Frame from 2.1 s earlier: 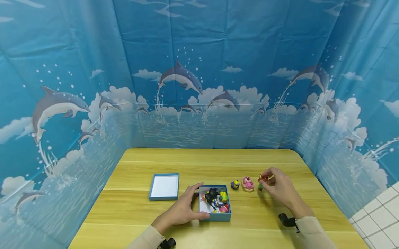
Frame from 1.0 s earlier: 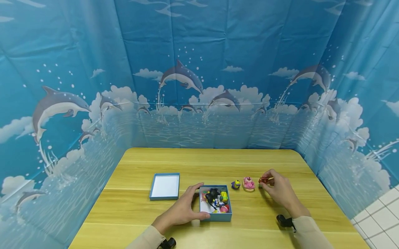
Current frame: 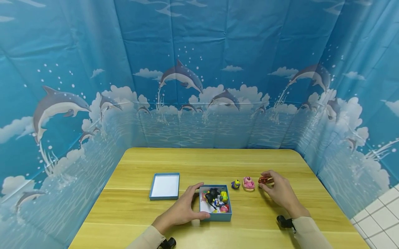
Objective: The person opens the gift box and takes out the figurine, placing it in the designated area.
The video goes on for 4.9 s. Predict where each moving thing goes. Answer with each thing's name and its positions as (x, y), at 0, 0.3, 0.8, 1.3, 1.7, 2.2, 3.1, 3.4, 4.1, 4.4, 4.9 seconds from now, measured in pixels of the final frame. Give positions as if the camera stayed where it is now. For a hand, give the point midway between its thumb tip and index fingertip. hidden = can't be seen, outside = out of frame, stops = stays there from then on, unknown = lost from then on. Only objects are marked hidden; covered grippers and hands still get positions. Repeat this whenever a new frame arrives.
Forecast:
right hand: (267, 179) (267, 179) (266, 180) (266, 178) (265, 178) (263, 178) (252, 179) (247, 179) (235, 183) (230, 186) (224, 191)

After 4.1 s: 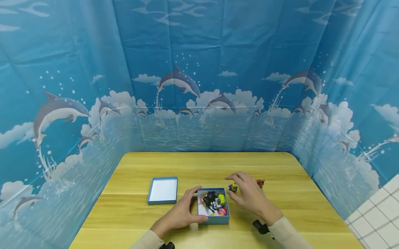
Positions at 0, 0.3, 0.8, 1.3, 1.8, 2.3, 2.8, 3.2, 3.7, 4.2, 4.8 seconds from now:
right hand: (232, 186) (227, 189) (221, 193) (218, 195) (218, 196) (216, 198) stops

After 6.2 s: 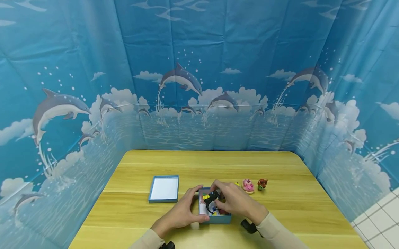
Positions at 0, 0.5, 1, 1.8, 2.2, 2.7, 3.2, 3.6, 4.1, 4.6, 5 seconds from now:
black-eared dog figurine with yellow paws: (212, 198) (213, 197) (215, 196) (217, 196) (218, 196) (221, 193) (223, 192) (227, 190) (232, 189) (235, 190) (240, 189)
right hand: (219, 197) (220, 196) (219, 195) (220, 197) (218, 199) (220, 194) (223, 190) (226, 188) (234, 187) (239, 191) (243, 191)

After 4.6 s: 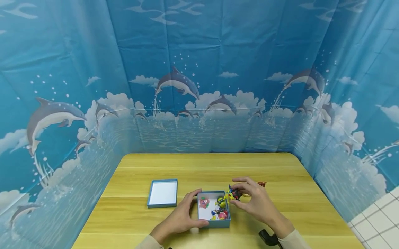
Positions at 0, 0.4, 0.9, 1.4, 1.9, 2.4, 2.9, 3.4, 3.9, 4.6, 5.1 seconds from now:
black-eared dog figurine with yellow paws: (234, 194) (239, 194) (246, 190) (254, 184) (257, 176) (262, 174) (269, 176) (272, 178) (274, 180) (273, 186) (273, 187)
right hand: (237, 195) (241, 195) (250, 190) (260, 184) (265, 175) (270, 173) (277, 174) (281, 176) (282, 179) (280, 186) (280, 187)

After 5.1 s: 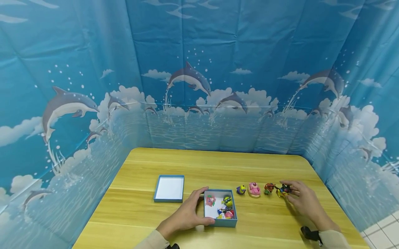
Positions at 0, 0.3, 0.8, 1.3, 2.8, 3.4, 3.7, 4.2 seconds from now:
right hand: (289, 190) (289, 191) (290, 190) (291, 188) (275, 188) (260, 192) (254, 195) (240, 202)

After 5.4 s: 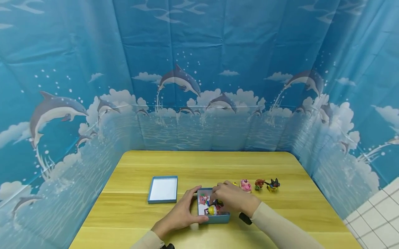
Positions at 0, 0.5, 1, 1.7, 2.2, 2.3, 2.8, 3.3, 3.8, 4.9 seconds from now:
white and yellow duck figurine: (211, 210) (204, 210) (203, 210) (204, 210) (203, 209) (204, 210) (205, 209) (205, 208) (205, 205) (208, 202)
right hand: (221, 210) (212, 208) (211, 209) (210, 210) (210, 210) (211, 211) (212, 209) (212, 208) (212, 206) (214, 203)

